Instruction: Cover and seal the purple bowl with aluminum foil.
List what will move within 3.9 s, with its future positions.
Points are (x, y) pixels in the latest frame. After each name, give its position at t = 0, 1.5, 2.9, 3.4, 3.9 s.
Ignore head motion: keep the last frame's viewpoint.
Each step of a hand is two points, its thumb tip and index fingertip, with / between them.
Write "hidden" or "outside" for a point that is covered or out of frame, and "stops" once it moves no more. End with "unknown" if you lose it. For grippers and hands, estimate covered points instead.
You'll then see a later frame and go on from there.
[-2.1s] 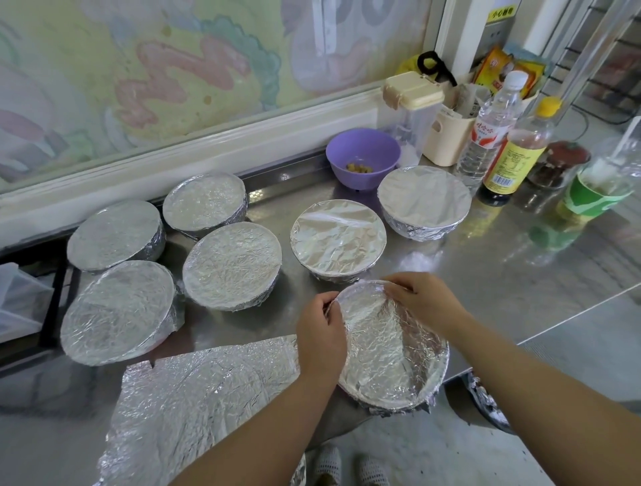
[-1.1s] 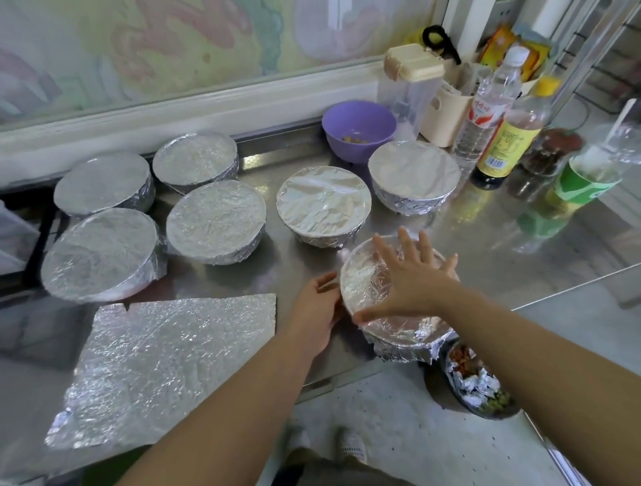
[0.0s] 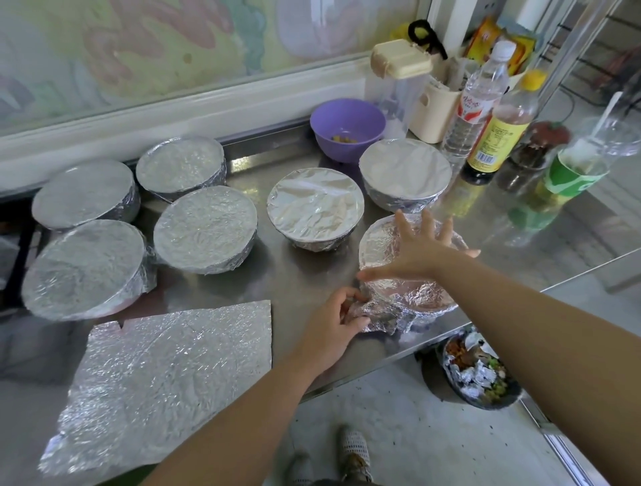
left hand: (369, 321)/(368, 303) (358, 287)/(377, 277) (376, 227)/(398, 253) (365, 232)/(381, 241) (339, 248)/(361, 253)
right hand: (354, 282)/(394, 215) (353, 279)/(398, 215) (351, 280)/(398, 213) (357, 262)/(408, 216) (355, 284)/(382, 215)

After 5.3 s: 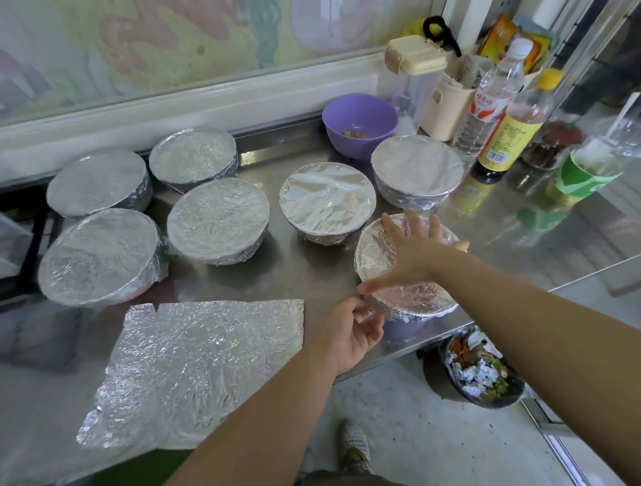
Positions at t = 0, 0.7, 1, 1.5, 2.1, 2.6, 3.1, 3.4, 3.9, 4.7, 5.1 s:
left hand: (370, 308)/(374, 306) (377, 310)/(371, 298) (367, 303)/(370, 302) (368, 304)/(376, 293) (346, 259)/(378, 261) (367, 302)/(362, 283) (364, 295)/(358, 293) (358, 303)/(369, 290) (346, 297)/(356, 288) (354, 305)/(336, 276) (345, 299)/(339, 266)
right hand: (357, 296)/(382, 218) (356, 296)/(383, 218) (357, 296)/(384, 219) (355, 291)/(384, 217) (357, 271)/(398, 215) (360, 298)/(375, 213) (367, 305)/(376, 214) (366, 304)/(376, 214) (358, 295)/(385, 214) (355, 292)/(380, 215) (352, 270)/(398, 210)

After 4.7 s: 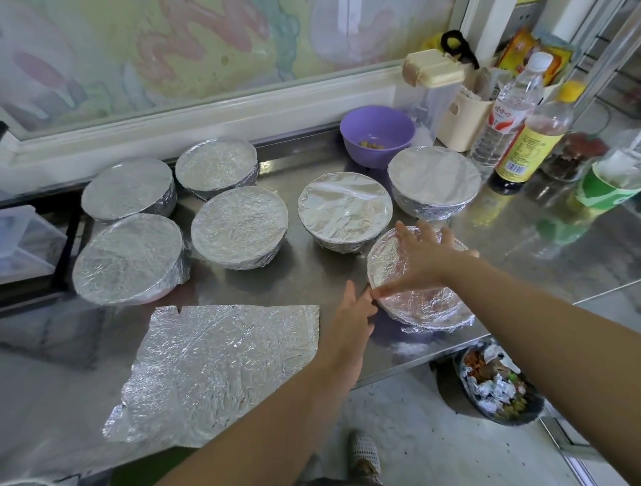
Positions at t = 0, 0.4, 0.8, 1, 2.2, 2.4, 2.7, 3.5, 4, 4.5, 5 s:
left hand: (370, 313)/(351, 284) (360, 306)/(354, 274) (398, 345)/(385, 282) (409, 347)/(375, 284) (394, 331)/(393, 329) (395, 339)/(396, 339) (395, 333)/(396, 333) (392, 328)/(388, 329) (380, 319)/(373, 312) (376, 315)/(379, 304) (376, 312)/(377, 302)
right hand: (371, 300)/(396, 224) (368, 278)/(414, 219) (367, 292)/(399, 226) (366, 292)/(400, 227) (363, 297)/(397, 228) stops

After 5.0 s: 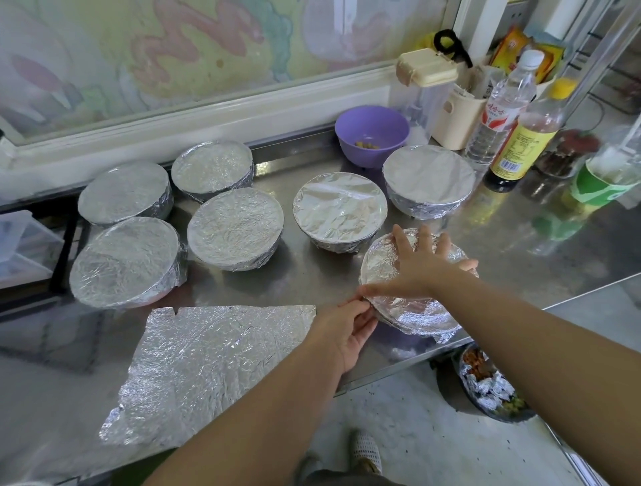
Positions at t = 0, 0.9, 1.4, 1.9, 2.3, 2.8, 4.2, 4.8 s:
left hand: (372, 311)/(373, 301) (359, 294)/(369, 294) (358, 286)/(366, 291) (362, 273)/(368, 280) (349, 315)/(354, 313) (369, 291)/(379, 289) (354, 288)/(371, 282) (352, 280)/(375, 277)
right hand: (356, 295)/(396, 228) (357, 291)/(396, 227) (355, 293)/(396, 228) (354, 293)/(396, 230) (354, 288)/(399, 226) (352, 289)/(398, 229) (352, 286)/(394, 226) (352, 282)/(398, 222)

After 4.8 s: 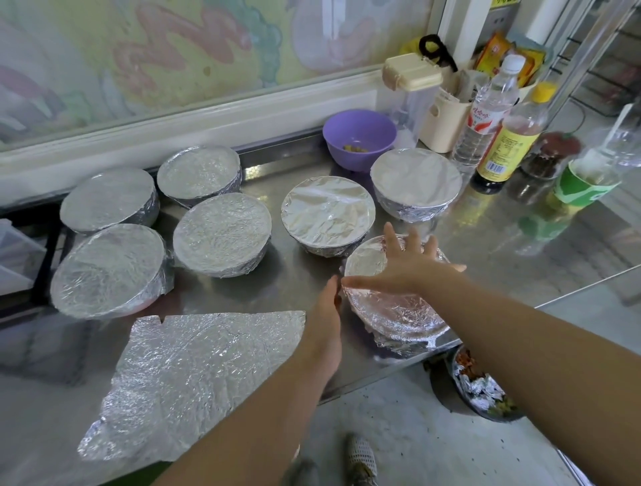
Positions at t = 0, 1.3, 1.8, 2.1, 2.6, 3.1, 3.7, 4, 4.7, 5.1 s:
foil-covered purple bowl: (399, 291) (401, 293) (405, 303) (403, 304) (402, 304) (403, 302) (402, 302) (402, 302) (401, 301) (396, 298)
left hand: (341, 284)/(364, 281) (346, 268)/(349, 277) (364, 257)/(366, 253) (336, 279)/(345, 273) (360, 341)/(359, 332) (363, 341)/(359, 336) (365, 345)/(363, 340) (361, 340)/(357, 332) (364, 336)/(370, 325) (353, 313)/(357, 308)
right hand: (341, 287)/(386, 225) (344, 301)/(380, 233) (344, 308)/(376, 232) (343, 307)/(378, 236) (343, 306)/(379, 235) (343, 306)/(380, 236) (343, 306)/(380, 235) (342, 304)/(380, 235) (340, 301)/(381, 237) (340, 279)/(395, 233)

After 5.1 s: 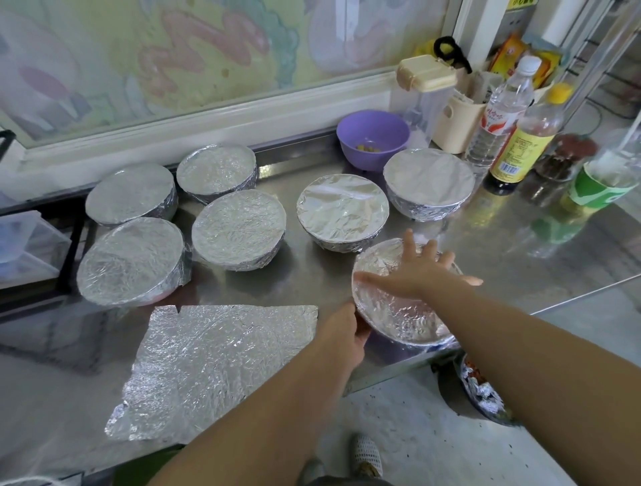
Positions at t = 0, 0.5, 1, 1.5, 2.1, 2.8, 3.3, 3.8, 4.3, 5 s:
foil-covered purple bowl: (408, 295) (403, 297) (403, 298) (406, 301) (413, 311) (399, 297) (398, 296) (396, 294) (398, 295) (402, 300)
left hand: (364, 308)/(368, 303) (347, 274)/(350, 258) (347, 278)/(353, 261) (362, 253)/(370, 250) (363, 261)/(370, 254) (353, 257)/(357, 247) (352, 254)/(361, 247) (359, 269)/(350, 247) (354, 269)/(350, 246) (359, 284)/(352, 259)
right hand: (352, 274)/(407, 231) (414, 245)/(407, 255) (407, 246)/(404, 253) (383, 247)/(381, 252) (380, 255)/(373, 257) (434, 249)/(433, 239) (438, 260)/(426, 246) (436, 337)/(434, 316) (425, 335)/(437, 338) (401, 351)/(416, 350)

